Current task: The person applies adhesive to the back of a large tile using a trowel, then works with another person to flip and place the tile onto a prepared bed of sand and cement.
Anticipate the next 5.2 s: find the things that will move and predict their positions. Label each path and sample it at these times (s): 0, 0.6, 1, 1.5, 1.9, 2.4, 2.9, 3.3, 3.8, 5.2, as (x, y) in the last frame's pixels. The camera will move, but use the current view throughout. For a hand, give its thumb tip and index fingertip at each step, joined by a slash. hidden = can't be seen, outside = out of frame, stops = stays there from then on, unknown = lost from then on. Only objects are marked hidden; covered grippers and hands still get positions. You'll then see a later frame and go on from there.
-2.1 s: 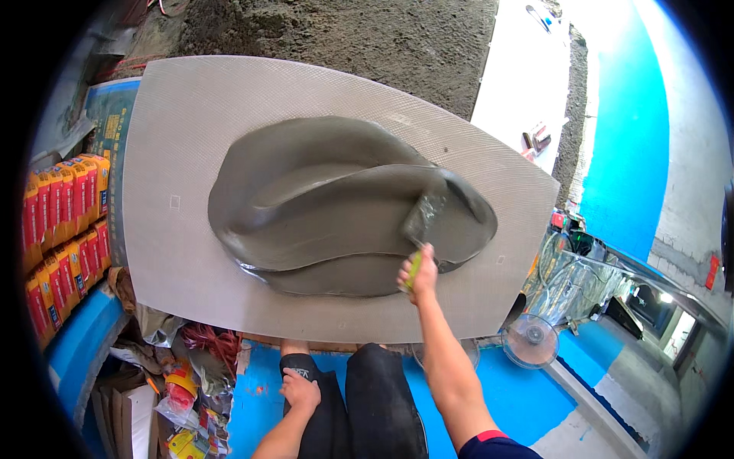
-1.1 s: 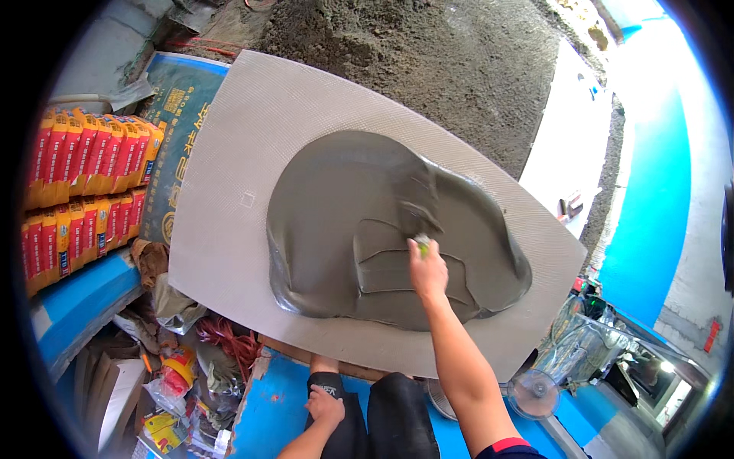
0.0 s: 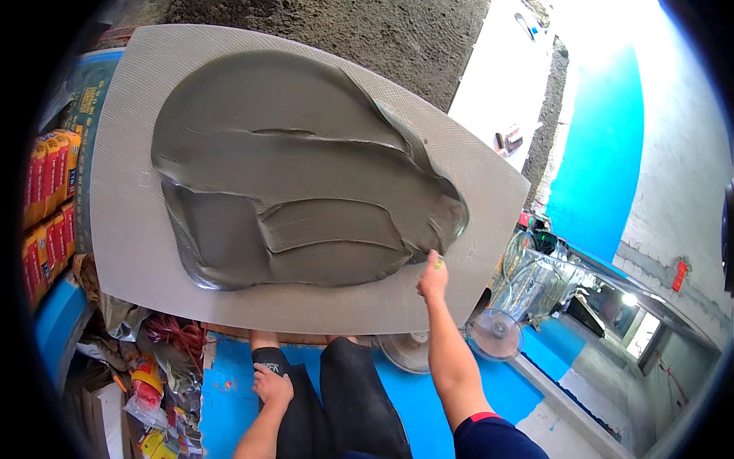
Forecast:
steel trowel with green handle: (442, 233) (239, 276) (347, 237) (212, 265) (181, 191) (364, 195) (161, 136) (168, 268) (160, 78) (157, 54)
left hand: (287, 375)/(254, 362) (294, 374)/(261, 364) (293, 374)/(258, 367) (292, 365)/(257, 360) (286, 364)/(253, 357) (279, 364)/(246, 356) (283, 364)/(251, 356) (282, 361)/(250, 351) stops
right hand: (433, 251)/(432, 263) (252, 311)/(261, 314) (342, 271)/(353, 277) (235, 295)/(247, 294) (214, 217)/(225, 198) (365, 212)/(359, 226) (177, 144)/(193, 164) (184, 270)/(200, 249) (159, 103)/(185, 110) (167, 50)/(183, 56)

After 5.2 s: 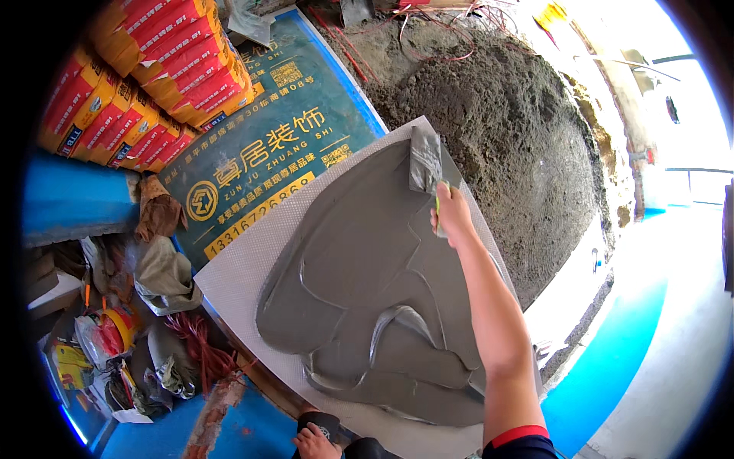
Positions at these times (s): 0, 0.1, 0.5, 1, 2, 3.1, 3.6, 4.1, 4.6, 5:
steel trowel with green handle: (428, 170) (434, 161) (459, 181) (392, 192) (354, 251) (241, 308) (243, 331) (229, 325) (441, 259) (448, 351)
left hand: (332, 443)/(307, 424) (333, 443)/(308, 424) (334, 444)/(308, 426) (335, 445)/(310, 427) (343, 446)/(317, 430) (341, 448)/(317, 432) (341, 449)/(317, 435) (339, 446)/(315, 430) (327, 445)/(303, 422) (313, 444)/(292, 421)
right hand: (444, 184)/(441, 195) (445, 176)/(441, 188) (472, 203)/(470, 208) (417, 213)/(416, 228) (367, 273)/(383, 267) (254, 338)/(269, 334) (257, 363)/(270, 354) (252, 356)/(266, 348) (422, 290)/(429, 293) (435, 370)/(431, 375)

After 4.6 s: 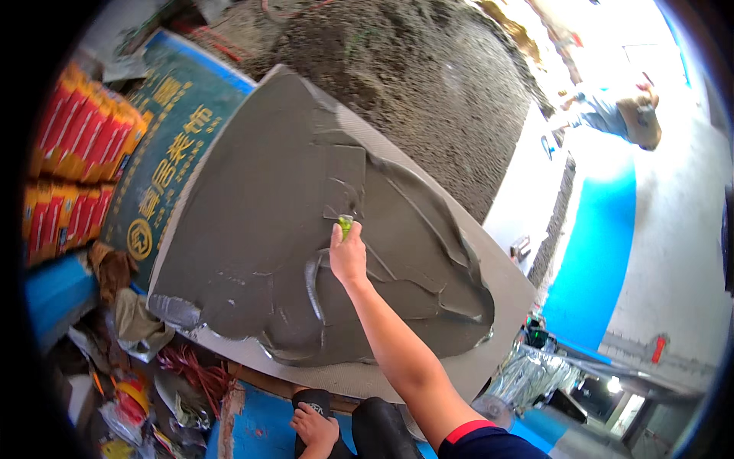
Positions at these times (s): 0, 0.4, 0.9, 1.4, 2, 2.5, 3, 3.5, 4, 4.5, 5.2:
steel trowel with green handle: (345, 192) (398, 282) (475, 290) (435, 310) (453, 321) (519, 306) (523, 318) (520, 320) (519, 312) (489, 320) (514, 271)
left hand: (328, 420)/(296, 405) (316, 424)/(286, 408) (326, 422)/(296, 408) (324, 427)/(294, 412) (320, 421)/(300, 411) (302, 414)/(295, 398) (306, 416)/(298, 400) (312, 425)/(287, 409) stops
right hand: (336, 230)/(348, 231) (392, 307)/(392, 313) (460, 303)/(463, 310) (434, 343)/(442, 340) (458, 346)/(460, 344) (516, 321)/(513, 326) (517, 328)/(514, 333) (517, 330)/(513, 333) (516, 322)/(506, 323) (491, 333)/(489, 333) (516, 287)/(505, 290)

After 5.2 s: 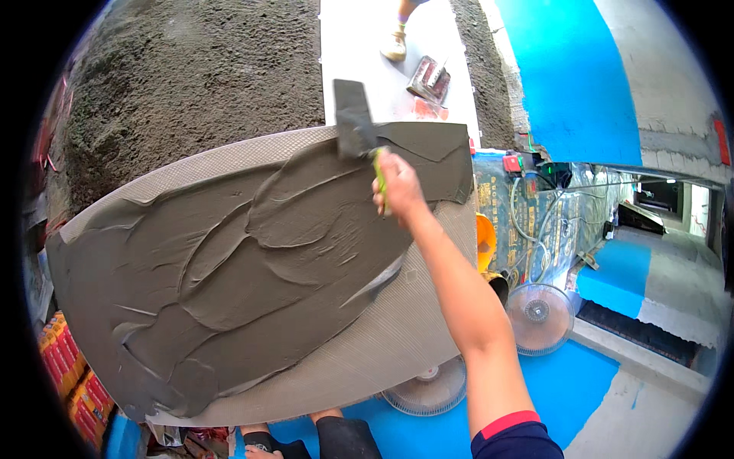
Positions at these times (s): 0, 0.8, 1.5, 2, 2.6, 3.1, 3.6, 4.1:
steel trowel with green handle: (359, 132) (394, 157) (329, 158) (158, 314) (241, 149) (204, 214) (99, 225) (141, 204)
left hand: (266, 449)/(258, 448) (279, 453)/(270, 455) (286, 452)/(255, 448) (290, 452)/(258, 448) (287, 450)/(260, 446) (284, 451)/(256, 446) (271, 452)/(247, 447) (266, 451)/(241, 446)
right hand: (382, 155)/(376, 171) (414, 197)/(420, 194) (359, 182)/(361, 191) (180, 332)/(194, 321) (252, 179)/(274, 174) (230, 258)/(242, 242) (108, 236)/(122, 225) (156, 230)/(170, 224)

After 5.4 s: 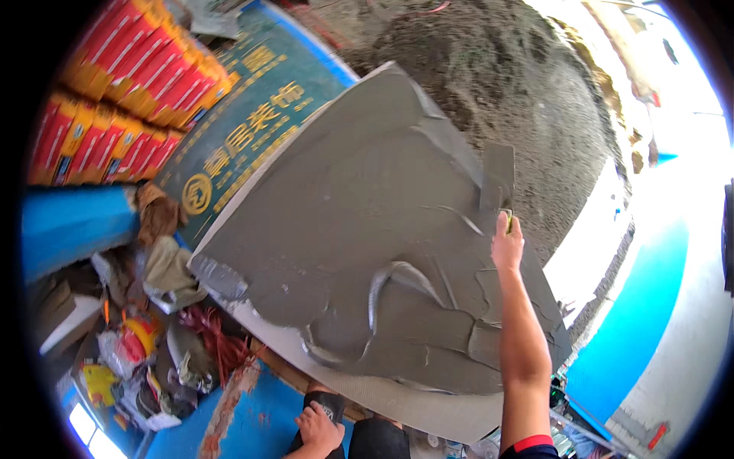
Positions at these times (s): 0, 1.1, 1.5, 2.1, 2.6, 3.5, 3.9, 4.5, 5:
steel trowel with green handle: (499, 186) (334, 169) (258, 248) (229, 297) (324, 283) (285, 356) (265, 342) (393, 264) (371, 367)
left hand: (337, 423)/(315, 402) (351, 425)/(327, 409) (348, 425)/(322, 408) (351, 426)/(327, 411) (359, 422)/(337, 405) (375, 449)/(352, 439) (375, 446)/(353, 436) (379, 451)/(357, 441) (383, 451)/(360, 442)
right hand: (498, 213)/(497, 223) (346, 200)/(359, 211) (274, 279)/(291, 284) (242, 325)/(259, 321) (335, 324)/(346, 326) (309, 380)/(323, 373) (289, 365)/(305, 355) (421, 288)/(427, 294) (400, 378)/(414, 363)

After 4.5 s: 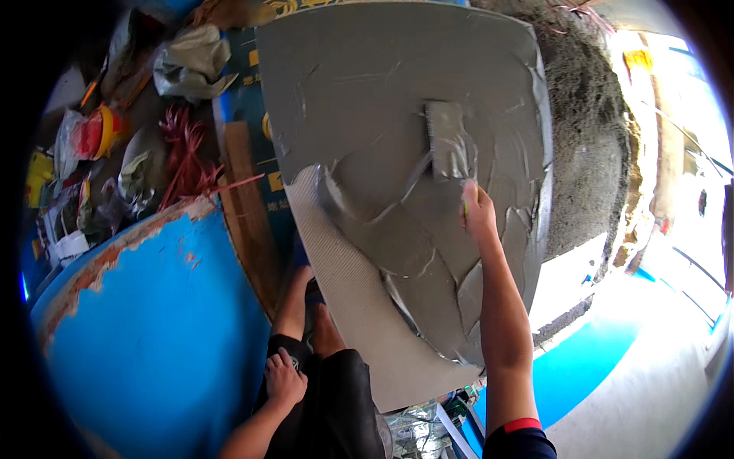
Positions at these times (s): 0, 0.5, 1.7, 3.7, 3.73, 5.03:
steel trowel with green handle: (452, 151) (358, 253) (457, 185) (417, 327) (426, 322) (402, 322)
left hand: (300, 373)/(281, 350) (304, 376)/(283, 353) (294, 378)/(276, 355) (290, 351)/(287, 318) (288, 349)/(286, 316) (280, 379)/(278, 332)
right hand: (468, 186)/(462, 200) (388, 279)/(405, 271) (472, 231)/(480, 220) (411, 332)/(400, 329) (412, 322)/(400, 321) (375, 335)/(372, 339)

